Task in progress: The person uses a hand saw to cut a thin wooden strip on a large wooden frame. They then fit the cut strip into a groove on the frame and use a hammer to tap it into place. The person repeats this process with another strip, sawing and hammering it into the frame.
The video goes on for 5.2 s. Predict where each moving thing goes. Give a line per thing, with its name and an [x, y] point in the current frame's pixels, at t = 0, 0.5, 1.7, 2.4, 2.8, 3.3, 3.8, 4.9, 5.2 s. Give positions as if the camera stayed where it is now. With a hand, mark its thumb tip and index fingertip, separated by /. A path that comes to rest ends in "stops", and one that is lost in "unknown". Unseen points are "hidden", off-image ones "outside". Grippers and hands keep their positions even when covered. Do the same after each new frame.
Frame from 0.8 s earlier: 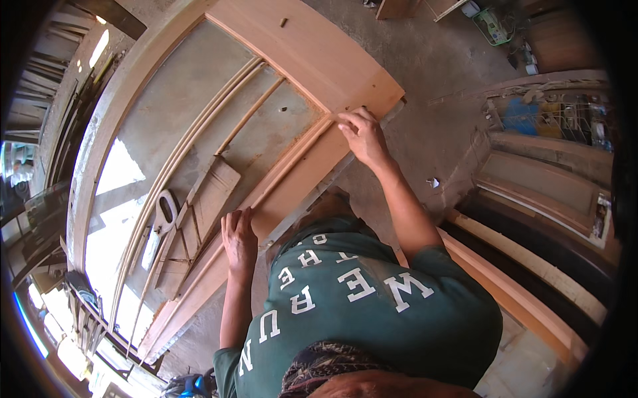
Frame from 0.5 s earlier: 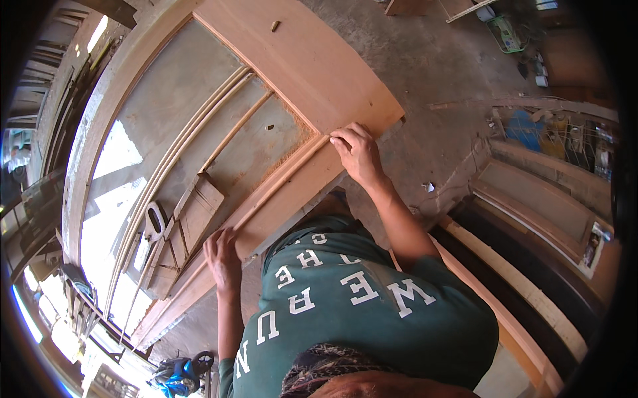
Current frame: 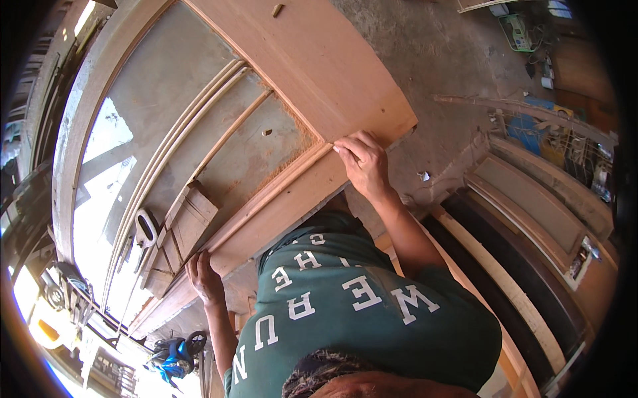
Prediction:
long thin wooden molding strip: [235, 227] [239, 222] [243, 220] [246, 219] [245, 220] [234, 223] [237, 224] [238, 222] [180, 268]
left hand: [206, 257]/[205, 251] [207, 262]/[206, 254] [208, 264]/[206, 255] [207, 262]/[205, 255] [205, 262]/[205, 256] [203, 265]/[202, 257] [204, 263]/[202, 257] [202, 270]/[203, 262] [208, 267]/[209, 255]

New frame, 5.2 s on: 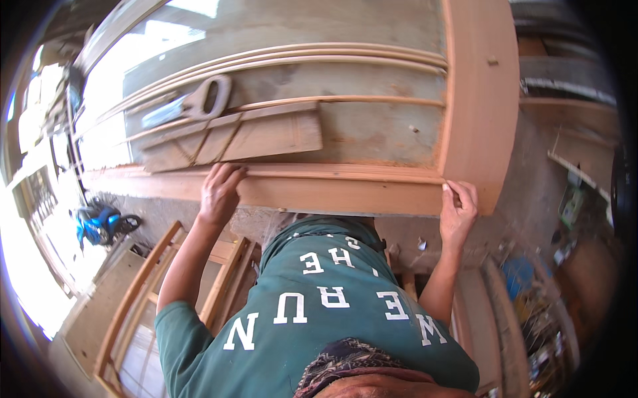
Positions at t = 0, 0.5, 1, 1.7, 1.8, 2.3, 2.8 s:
long thin wooden molding strip: [257, 173] [153, 187] [146, 179] [102, 211] stops
wooden miter box: [234, 139] [207, 140] [191, 131] [167, 147] stops
dark pencil: hidden hidden hidden hidden hidden [43, 257] [99, 181]
left hand: [232, 180]/[244, 171] [264, 163]/[272, 143] [281, 157]/[284, 136] [190, 209]/[184, 201] [178, 212]/[174, 206] [154, 232]/[151, 228] [95, 202]/[92, 200]
right hand: [444, 188]/[446, 182] [199, 153]/[181, 138] [194, 141]/[179, 126] [73, 208]/[60, 197] unknown

